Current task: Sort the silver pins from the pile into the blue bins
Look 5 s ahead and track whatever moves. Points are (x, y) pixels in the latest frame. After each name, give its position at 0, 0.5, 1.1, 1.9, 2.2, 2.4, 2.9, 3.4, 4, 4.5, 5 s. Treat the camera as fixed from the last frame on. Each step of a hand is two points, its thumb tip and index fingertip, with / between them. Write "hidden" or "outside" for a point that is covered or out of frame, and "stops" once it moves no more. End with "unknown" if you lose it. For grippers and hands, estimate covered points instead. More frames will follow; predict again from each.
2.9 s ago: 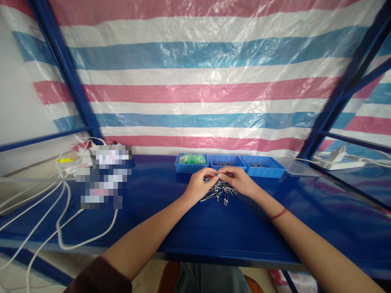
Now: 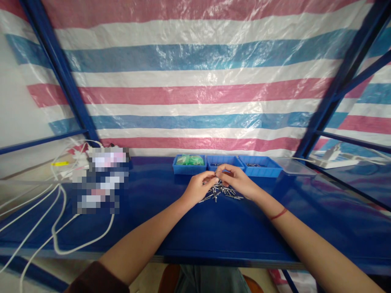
silver pin: (216, 176) (216, 173) (245, 159) hidden hidden hidden hidden hidden hidden hidden hidden
silver pin: hidden hidden hidden hidden (222, 177) (218, 177) (218, 175) (230, 159) hidden hidden hidden
left hand: (217, 179)/(219, 176) (217, 178)/(217, 177) (216, 178)/(214, 170) (223, 194)/(219, 180) (222, 186)/(222, 181) (219, 182)/(221, 181) (219, 180)/(221, 179) (215, 178)/(214, 169) (214, 181)/(217, 178) (220, 184)/(220, 181) (219, 181)/(219, 182)
right hand: (217, 174)/(219, 176) (217, 172)/(216, 173) (246, 159)/(244, 161) (249, 181)/(246, 181) (226, 178)/(226, 180) (218, 178)/(221, 180) (219, 173)/(220, 175) (237, 162)/(236, 163) (241, 186)/(235, 187) (223, 176)/(223, 178) (217, 176)/(217, 177)

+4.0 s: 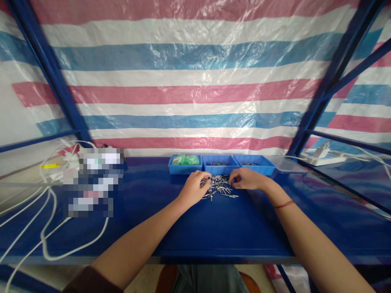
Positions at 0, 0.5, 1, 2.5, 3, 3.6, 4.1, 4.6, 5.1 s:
silver pin: hidden hidden hidden hidden (210, 175) (210, 169) (210, 171) (240, 153) hidden
left hand: (209, 181)/(212, 177) (215, 183)/(215, 180) (214, 181)/(215, 181) (209, 179)/(210, 173) (209, 178)/(211, 178) (209, 173)/(210, 173) (209, 174)/(209, 174) (218, 192)/(214, 176) (214, 195)/(215, 180)
right hand: (236, 185)/(230, 186) (218, 175)/(218, 177) (211, 175)/(212, 177) (216, 187)/(214, 188) (212, 176)/(211, 178) (212, 171)/(212, 171) (212, 173)/(211, 171) (242, 157)/(242, 160) (220, 196)/(217, 195)

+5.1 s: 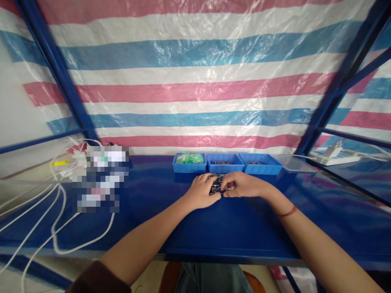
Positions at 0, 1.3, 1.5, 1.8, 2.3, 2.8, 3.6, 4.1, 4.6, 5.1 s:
silver pin: hidden (216, 172) (216, 173) (247, 153) hidden hidden hidden hidden hidden hidden
left hand: (219, 194)/(220, 179) (219, 179)/(220, 179) (215, 175)/(216, 176) (217, 180)/(218, 176) (215, 182)/(219, 183) (216, 183)/(219, 184) (221, 192)/(220, 181) (213, 175)/(215, 178) stops
right hand: (226, 195)/(222, 194) (219, 172)/(216, 173) (218, 173)/(217, 175) (250, 156)/(249, 156) (230, 182)/(228, 184) (227, 180)/(224, 181) (220, 180)/(220, 185) (216, 176)/(217, 173) (217, 171)/(216, 173) (218, 171)/(218, 170)

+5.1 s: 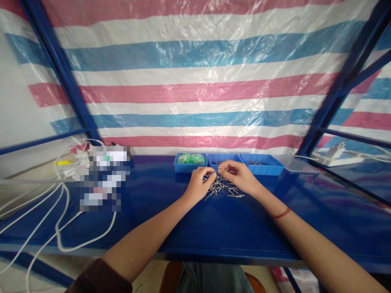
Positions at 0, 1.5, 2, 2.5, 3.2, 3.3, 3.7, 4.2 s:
left hand: (215, 175)/(216, 175) (227, 193)/(225, 177) (224, 188)/(222, 175) (221, 177)/(222, 176) (217, 173)/(218, 174) (217, 175)/(217, 171) (221, 185)/(220, 178) (221, 190)/(220, 176)
right hand: (219, 171)/(219, 171) (229, 184)/(227, 188) (229, 180)/(227, 184) (221, 174)/(222, 177) (224, 172)/(223, 174) (229, 168)/(228, 172) (254, 160)/(256, 156) (224, 182)/(218, 183)

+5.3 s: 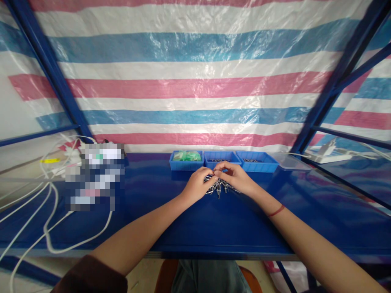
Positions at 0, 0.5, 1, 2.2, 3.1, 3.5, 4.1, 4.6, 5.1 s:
silver pin: (214, 173) (215, 171) (249, 159) hidden hidden hidden hidden hidden hidden
silver pin: hidden hidden hidden (214, 176) (224, 162) (250, 158) hidden hidden hidden
left hand: (217, 177)/(217, 178) (213, 172)/(213, 173) (217, 181)/(216, 176) (218, 183)/(218, 182) (215, 179)/(214, 171) (221, 189)/(219, 180) (214, 181)/(215, 183) (215, 179)/(215, 179) (215, 177)/(215, 177)
right hand: (216, 172)/(215, 173) (217, 172)/(217, 175) (253, 155)/(253, 156) (216, 177)/(216, 179) (230, 166)/(228, 168) (252, 156)/(253, 157) (216, 184)/(216, 186) (218, 174)/(218, 177) (218, 174)/(217, 175)

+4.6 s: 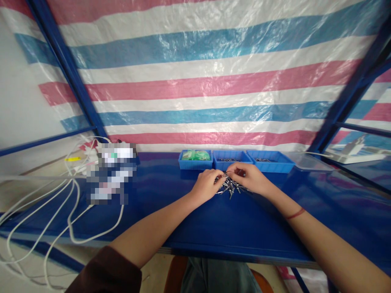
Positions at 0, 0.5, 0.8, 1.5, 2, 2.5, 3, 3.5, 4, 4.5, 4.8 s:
silver pin: hidden hidden hidden hidden (230, 174) (225, 174) (225, 173) (226, 168) (260, 151) hidden hidden
left hand: (225, 178)/(225, 178) (225, 177)/(225, 176) (225, 176)/(225, 172) (222, 180)/(223, 173) (230, 186)/(230, 174) (225, 176)/(227, 176) (226, 176)/(228, 177) (225, 177)/(224, 169) (231, 186)/(228, 175) (231, 190)/(229, 178) (231, 191)/(230, 179)
right hand: (228, 174)/(228, 176) (228, 173)/(227, 175) (232, 168)/(231, 171) (246, 166)/(242, 166) (234, 177)/(232, 180) (227, 175)/(225, 176) (227, 174)/(226, 175) (232, 170)/(230, 173) (262, 153)/(263, 152) (238, 182)/(237, 183) (237, 180)/(236, 182)

